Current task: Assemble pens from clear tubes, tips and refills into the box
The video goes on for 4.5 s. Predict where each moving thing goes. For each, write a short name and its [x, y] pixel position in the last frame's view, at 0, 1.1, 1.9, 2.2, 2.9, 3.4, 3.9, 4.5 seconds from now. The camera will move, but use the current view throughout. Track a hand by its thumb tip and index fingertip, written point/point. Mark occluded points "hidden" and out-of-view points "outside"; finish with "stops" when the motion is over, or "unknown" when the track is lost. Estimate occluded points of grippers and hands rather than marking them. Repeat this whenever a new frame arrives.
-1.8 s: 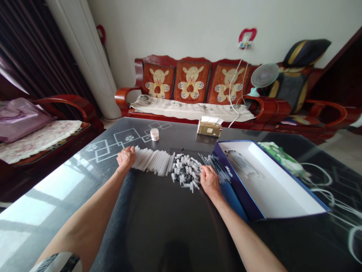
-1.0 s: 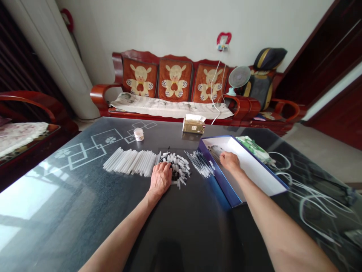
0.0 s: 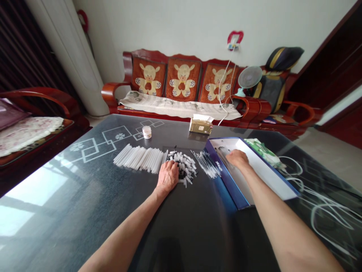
clear pen tube: [224, 157] [175, 167] stops
left hand: [177, 168]/[178, 165] [185, 167]/[185, 164] stops
right hand: [228, 157]/[228, 157] [194, 165]/[191, 164] [190, 165]/[188, 167] [190, 166]/[187, 165] stops

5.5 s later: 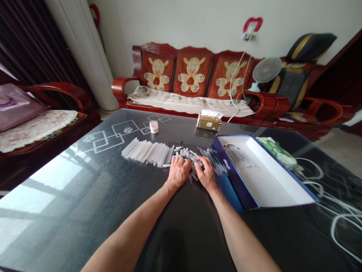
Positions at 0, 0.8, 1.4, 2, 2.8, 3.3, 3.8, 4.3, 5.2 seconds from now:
clear pen tube: [179, 163] [178, 163] [178, 163] [175, 163] [175, 162] [173, 160] [187, 157] [197, 164] [198, 162]
thin pen refill: hidden hidden hidden [194, 160] [194, 159] [214, 155] hidden hidden hidden
left hand: [190, 164]/[189, 163] [190, 163]/[187, 163] [190, 164]/[189, 163] [190, 164]/[191, 160] [190, 164]/[189, 160] [188, 165]/[191, 162] [198, 177]/[203, 175] [198, 187]/[205, 184] [199, 161]/[202, 168]
right hand: [197, 163]/[195, 160] [202, 161]/[200, 159] [197, 163]/[194, 161] [200, 162]/[197, 162] [199, 163]/[194, 163] [220, 155]/[216, 154] [203, 149]/[199, 149] [196, 155]/[197, 152] [203, 157]/[201, 152]

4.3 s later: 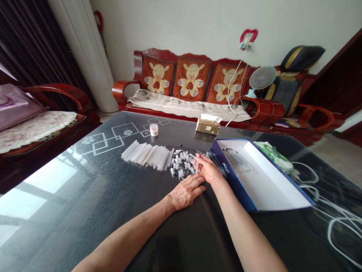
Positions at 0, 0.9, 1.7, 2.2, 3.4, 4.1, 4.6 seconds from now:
clear pen tube: [197, 167] [198, 165] [196, 167] [174, 157] hidden hidden hidden
left hand: [198, 190]/[205, 187] [200, 164]/[202, 171] [196, 169]/[196, 173] [185, 161]/[184, 164] [167, 160]/[167, 159] [174, 166]/[175, 164] [174, 166]/[176, 163]
right hand: [196, 158]/[197, 155] [203, 160]/[201, 155] [204, 159]/[204, 158] [206, 160]/[204, 158] [204, 162]/[202, 158] [219, 156]/[219, 154] [202, 165]/[199, 161]

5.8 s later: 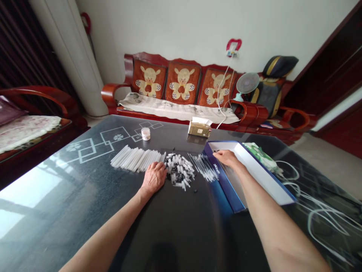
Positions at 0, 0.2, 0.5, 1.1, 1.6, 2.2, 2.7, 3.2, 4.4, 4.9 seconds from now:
clear pen tube: hidden hidden hidden [219, 157] [220, 154] [188, 168] [179, 168] [175, 166] [172, 167] [171, 167]
left hand: [166, 170]/[166, 168] [166, 170]/[167, 168] [166, 170]/[167, 169] [166, 170]/[166, 169] [167, 170]/[167, 170] [174, 172]/[175, 164] [177, 169]/[181, 162] [186, 169]/[187, 164] [184, 168]/[183, 165] [184, 167]/[182, 165]
right hand: [215, 153]/[216, 156] [216, 158]/[217, 160] [216, 163]/[217, 165] [216, 163]/[217, 165] [219, 146]/[220, 145] [193, 160]/[197, 151] [190, 165]/[188, 163] [191, 166]/[189, 166] [189, 167]/[186, 165] [188, 168]/[188, 162]

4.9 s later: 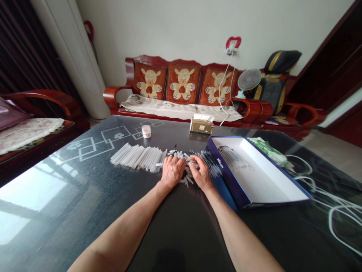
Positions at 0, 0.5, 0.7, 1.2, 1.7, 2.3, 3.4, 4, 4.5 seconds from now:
clear pen tube: [173, 162] [172, 163] [172, 163] [172, 163] [172, 165] [171, 165] [169, 163] [166, 164] [173, 153]
thin pen refill: hidden hidden hidden hidden hidden hidden [187, 161] [210, 157] hidden
left hand: [186, 163]/[184, 161] [186, 164]/[184, 162] [186, 164]/[184, 162] [186, 164]/[184, 162] [186, 164]/[184, 163] [185, 163]/[183, 161] [186, 164]/[184, 161] [181, 161]/[183, 156] [186, 165]/[192, 163]
right hand: [190, 163]/[190, 157] [191, 163]/[189, 159] [191, 163]/[188, 162] [191, 163]/[188, 162] [191, 163]/[188, 162] [190, 163]/[188, 161] [190, 164]/[186, 160] [213, 155]/[210, 154] [201, 156]/[200, 156]

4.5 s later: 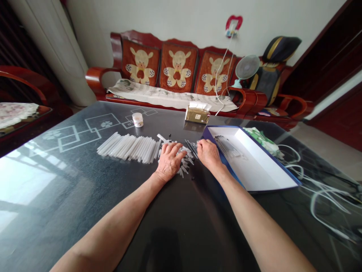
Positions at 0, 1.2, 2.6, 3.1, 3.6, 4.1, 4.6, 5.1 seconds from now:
clear pen tube: [167, 143] [179, 149] [175, 152] [175, 154] [168, 153] [168, 152] [163, 145] [136, 143]
left hand: [181, 155]/[187, 153] [180, 152]/[180, 148] [178, 151]/[176, 151] [181, 152]/[180, 152] [176, 148]/[177, 151] [175, 147]/[175, 148] [166, 142]/[167, 142] [143, 140]/[141, 141]
right hand: [197, 146]/[196, 146] [185, 149]/[186, 145] [186, 144]/[185, 148] [186, 145]/[185, 145] [194, 144]/[193, 140] [186, 149]/[184, 146] stops

